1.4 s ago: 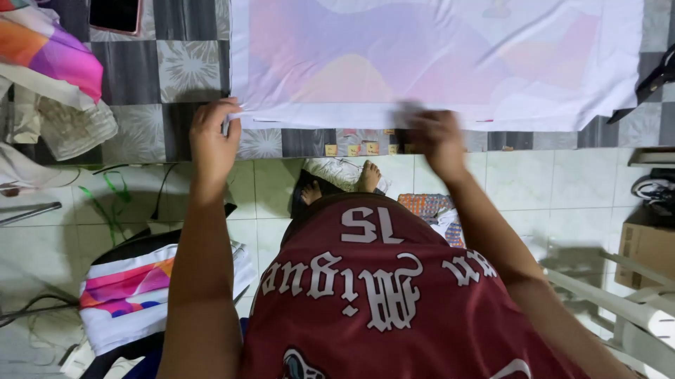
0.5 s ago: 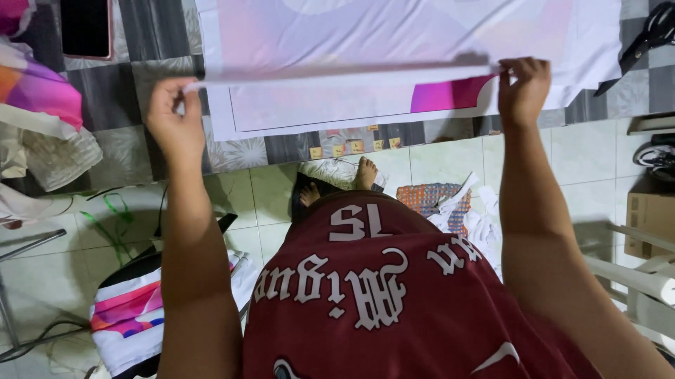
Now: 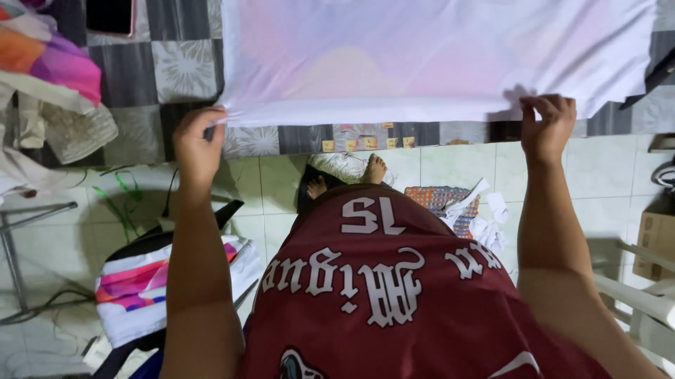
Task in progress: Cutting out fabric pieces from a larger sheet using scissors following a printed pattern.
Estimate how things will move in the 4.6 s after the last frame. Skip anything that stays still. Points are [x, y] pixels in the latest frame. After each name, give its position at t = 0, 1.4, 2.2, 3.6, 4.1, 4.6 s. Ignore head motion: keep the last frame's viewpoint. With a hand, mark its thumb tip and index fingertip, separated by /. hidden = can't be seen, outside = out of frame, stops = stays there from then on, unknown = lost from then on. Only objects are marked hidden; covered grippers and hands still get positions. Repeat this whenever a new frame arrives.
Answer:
pastel printed white fabric sheet: [432, 47] [424, 53] [412, 60] [429, 45] [442, 31] [452, 26]
left hand: [220, 118]/[224, 116] [227, 141]/[234, 135] [231, 138]/[237, 135] [236, 139]/[245, 127] [242, 140]/[245, 131] [245, 138]/[248, 129]
right hand: [527, 98]/[524, 95] [533, 127]/[515, 113] [523, 123]/[521, 116] [638, 76]/[644, 79] [647, 21]/[662, 11] [668, 8]/[668, 6]

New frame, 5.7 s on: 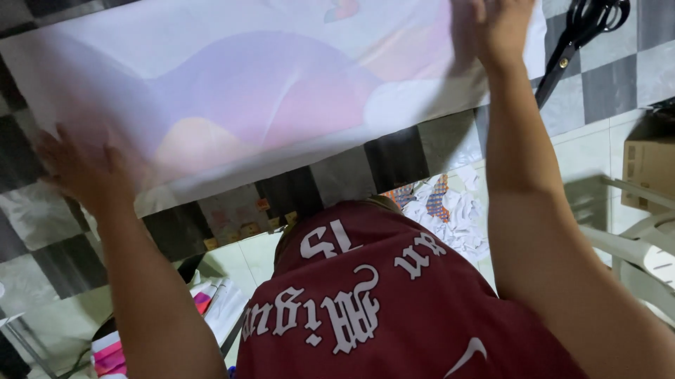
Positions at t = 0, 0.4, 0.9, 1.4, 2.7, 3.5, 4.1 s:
pastel printed white fabric sheet: [280, 84] [296, 90] [296, 99] [287, 94] stops
left hand: [111, 146]/[58, 130] [122, 218]/[123, 218] [134, 221]/[127, 213] [131, 220]/[127, 213] [129, 221]/[125, 213] [124, 229]/[124, 223] [130, 215]/[109, 203]

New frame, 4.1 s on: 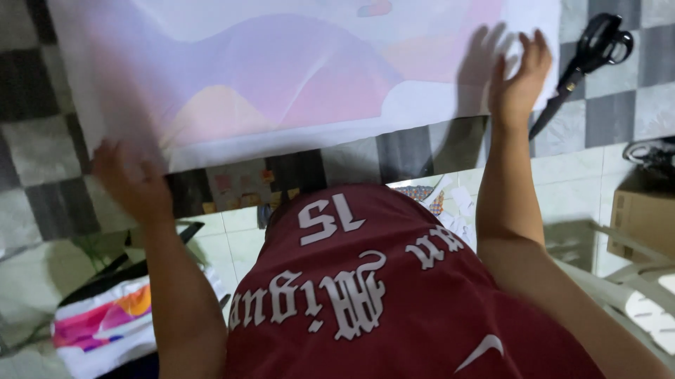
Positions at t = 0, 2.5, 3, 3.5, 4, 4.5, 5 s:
pastel printed white fabric sheet: [311, 63] [248, 29] [250, 33] [264, 43] [320, 68] stops
left hand: [139, 160]/[120, 144] [73, 149]/[71, 159] [67, 146]/[66, 156] [86, 126]/[66, 99] [106, 107]/[78, 67] [121, 103]/[83, 61] [223, 52]/[193, 13]

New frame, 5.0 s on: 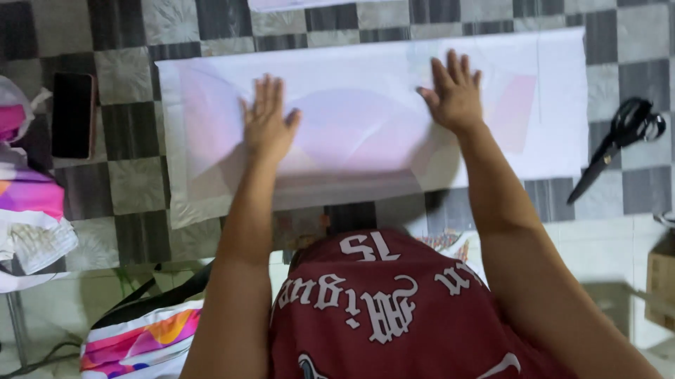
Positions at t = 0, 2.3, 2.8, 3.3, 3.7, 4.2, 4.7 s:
pastel printed white fabric sheet: [374, 121] [374, 121] [374, 121] [374, 121] [374, 121] [374, 121] [362, 148]
large black scissors: [611, 151] [625, 123] [389, 262] [199, 330] [222, 303] [247, 326] [191, 301]
left hand: [296, 112]/[277, 80] [181, 195]/[161, 175] [251, 215]/[256, 199] [225, 294]/[267, 287] [248, 291]/[254, 265] [175, 256]/[172, 251] [163, 224]/[161, 222]
right hand: [422, 91]/[437, 57] [627, 167]/[620, 156] [407, 250]/[383, 230] [219, 351]/[226, 352] [251, 341]/[259, 317] [260, 355]/[270, 341] [190, 338]/[212, 325]

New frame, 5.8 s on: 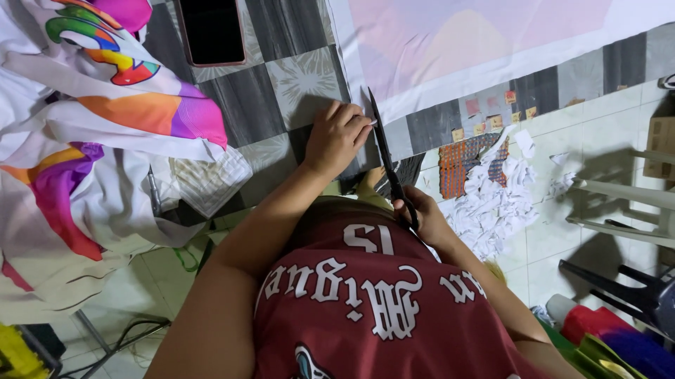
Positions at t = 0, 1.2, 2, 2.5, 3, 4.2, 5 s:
pastel printed white fabric sheet: [506, 37] [513, 23] [517, 8] [521, 1] outside outside outside
large black scissors: [389, 168] [378, 147] [375, 118] [374, 103] [370, 85] [357, 19] outside
left hand: [370, 123]/[366, 124] [367, 120]/[364, 113] [356, 103]/[352, 64] [358, 103]/[351, 63] [357, 103]/[351, 64] [356, 102]/[350, 64] [355, 97]/[347, 68]
right hand: [389, 201]/[392, 202] [379, 177]/[381, 182] [368, 149]/[374, 161] [372, 135]/[376, 151] [368, 116]/[374, 133] [355, 44]/[362, 74] [344, 8]/[354, 41]

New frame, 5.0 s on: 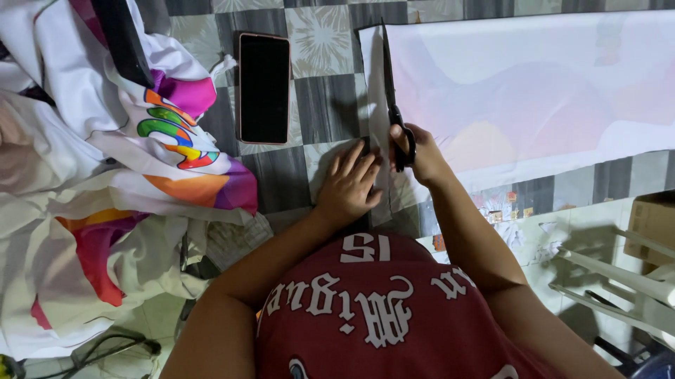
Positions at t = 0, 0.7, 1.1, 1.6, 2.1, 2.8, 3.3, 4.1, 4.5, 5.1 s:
large black scissors: [392, 107] [429, 185] [566, 243] [625, 333] [648, 222] outside outside outside outside outside
white fabric offcut strip: [376, 111] [386, 179] [527, 265] hidden hidden hidden hidden hidden hidden hidden
left hand: [380, 190]/[377, 166] [406, 221]/[413, 215] [485, 239]/[510, 231] [563, 228]/[590, 218] [519, 182]/[527, 157] [567, 187]/[562, 181] [564, 181]/[561, 183] [570, 184]/[559, 165] [545, 193]/[542, 163] [558, 191]/[552, 163]
right hand: [384, 126]/[386, 145] [404, 232]/[419, 213] [523, 262]/[538, 258] [598, 331]/[598, 336] [653, 235]/[620, 232] outside outside outside outside/[674, 245] outside/[672, 216]

